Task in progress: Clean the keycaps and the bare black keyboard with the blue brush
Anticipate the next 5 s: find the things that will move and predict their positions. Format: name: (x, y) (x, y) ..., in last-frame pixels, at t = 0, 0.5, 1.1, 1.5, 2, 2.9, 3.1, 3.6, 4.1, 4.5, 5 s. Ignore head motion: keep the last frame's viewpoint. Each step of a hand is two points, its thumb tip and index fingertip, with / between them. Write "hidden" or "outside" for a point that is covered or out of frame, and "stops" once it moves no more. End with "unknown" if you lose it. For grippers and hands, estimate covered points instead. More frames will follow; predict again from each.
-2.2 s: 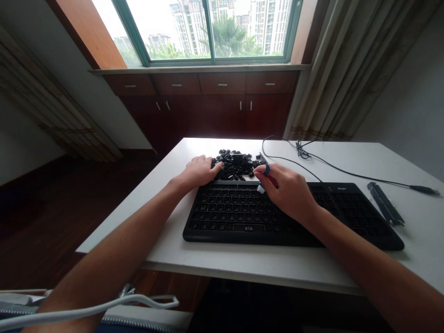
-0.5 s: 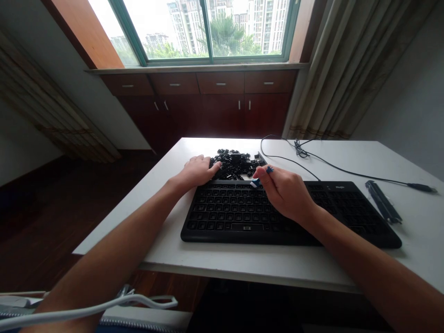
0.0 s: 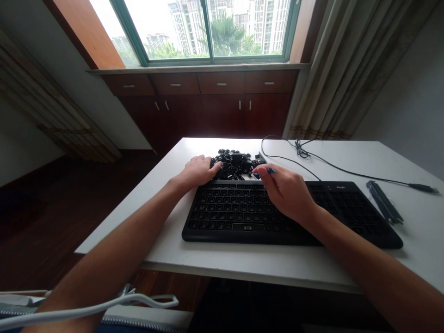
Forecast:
small blue brush with white bristles: (264, 174) (265, 171) (267, 170) (269, 175) (271, 169) (267, 170) (269, 171) (266, 175) (269, 172) (266, 177) (267, 177)
right hand: (259, 172)/(254, 174) (259, 170)/(254, 169) (261, 168)/(256, 167) (269, 162)/(258, 168) (263, 167)/(255, 161) (261, 169)/(255, 165) (264, 167)/(256, 167) (262, 168)/(255, 170) (265, 166)/(256, 167) (263, 166)/(257, 174) (267, 166)/(259, 175)

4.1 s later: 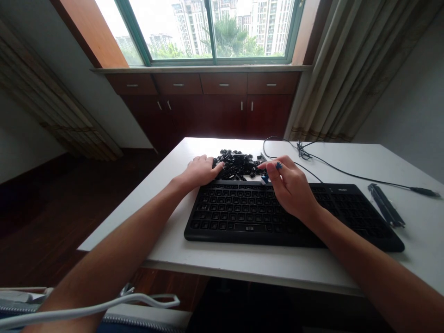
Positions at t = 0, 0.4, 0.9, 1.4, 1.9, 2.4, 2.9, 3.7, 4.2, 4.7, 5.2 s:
small blue brush with white bristles: (272, 173) (269, 178) (270, 178) (271, 177) (270, 181) (267, 180) (269, 183) (269, 182) (272, 184) (269, 178) (267, 185)
right hand: (269, 167)/(259, 168) (266, 167)/(260, 175) (271, 167)/(262, 176) (266, 169)/(260, 172) (270, 168)/(262, 178) (262, 173)/(255, 171) (269, 169)/(260, 178) (268, 171)/(259, 178) (270, 170)/(264, 185) (267, 171)/(258, 173) (263, 174)/(259, 184)

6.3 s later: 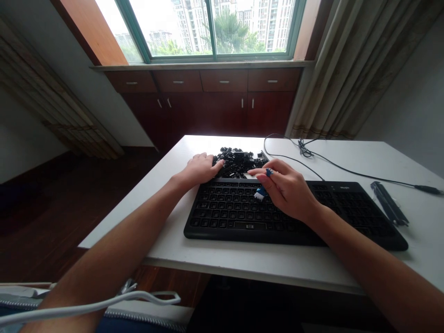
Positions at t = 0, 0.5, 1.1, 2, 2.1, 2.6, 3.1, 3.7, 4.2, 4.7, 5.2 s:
small blue brush with white bristles: (264, 185) (266, 188) (268, 179) (266, 181) (270, 176) (270, 192) (267, 178) (262, 201) (264, 194) (267, 203) (263, 191)
right hand: (259, 178)/(249, 175) (267, 177)/(256, 183) (259, 179)/(249, 172) (260, 175)/(253, 175) (262, 175)/(253, 174) (268, 172)/(264, 192) (261, 176)/(252, 174) (255, 190)/(245, 188) (262, 186)/(247, 183) (263, 189)/(249, 195) (261, 186)/(245, 181)

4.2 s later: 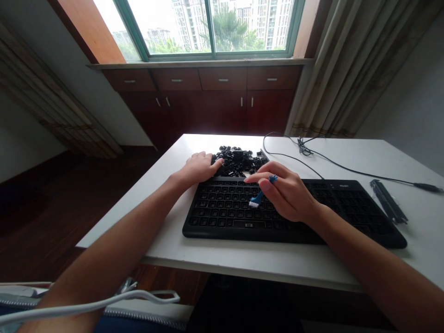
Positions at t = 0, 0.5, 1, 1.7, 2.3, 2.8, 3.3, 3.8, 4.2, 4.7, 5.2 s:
small blue brush with white bristles: (263, 192) (266, 202) (262, 190) (263, 190) (268, 200) (266, 184) (268, 199) (266, 188) (269, 195) (266, 189) (267, 195)
right hand: (261, 184)/(246, 182) (262, 188)/(248, 194) (260, 185)/(244, 180) (258, 186)/(245, 178) (268, 184)/(265, 204) (261, 182)/(251, 182) (263, 185)/(272, 201) (258, 184)/(250, 185) (263, 185)/(260, 197) (257, 183)/(251, 183) (259, 186)/(252, 191)

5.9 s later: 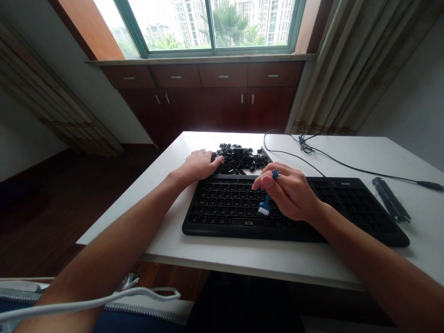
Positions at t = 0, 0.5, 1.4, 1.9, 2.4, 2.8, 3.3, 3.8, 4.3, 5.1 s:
small blue brush with white bristles: (269, 194) (266, 187) (265, 201) (265, 198) (264, 202) (263, 194) (267, 199) (263, 196) (266, 205) (267, 195)
right hand: (264, 182)/(255, 192) (255, 187)/(246, 185) (258, 192)/(254, 199) (261, 187)/(255, 197) (260, 190)/(257, 203) (260, 186)/(252, 193) (265, 188)/(260, 208) (258, 188)/(252, 193) (260, 190)/(276, 209) (261, 185)/(263, 201)

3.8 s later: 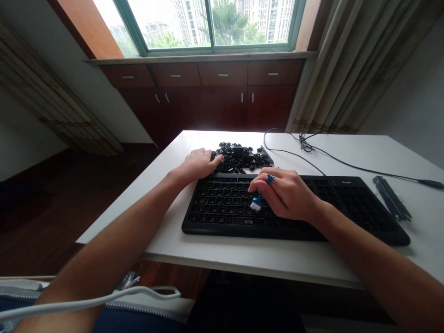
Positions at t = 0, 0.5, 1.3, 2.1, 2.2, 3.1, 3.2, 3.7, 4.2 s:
small blue brush with white bristles: (262, 194) (266, 204) (267, 193) (265, 195) (266, 195) (265, 186) (270, 186) (274, 209) (264, 187)
right hand: (257, 186)/(251, 192) (259, 189)/(275, 208) (260, 183)/(262, 200) (255, 188)/(258, 197) (256, 188)/(259, 199) (252, 186)/(263, 196) (257, 183)/(262, 197) (256, 190)/(274, 213) (253, 191)/(269, 203)

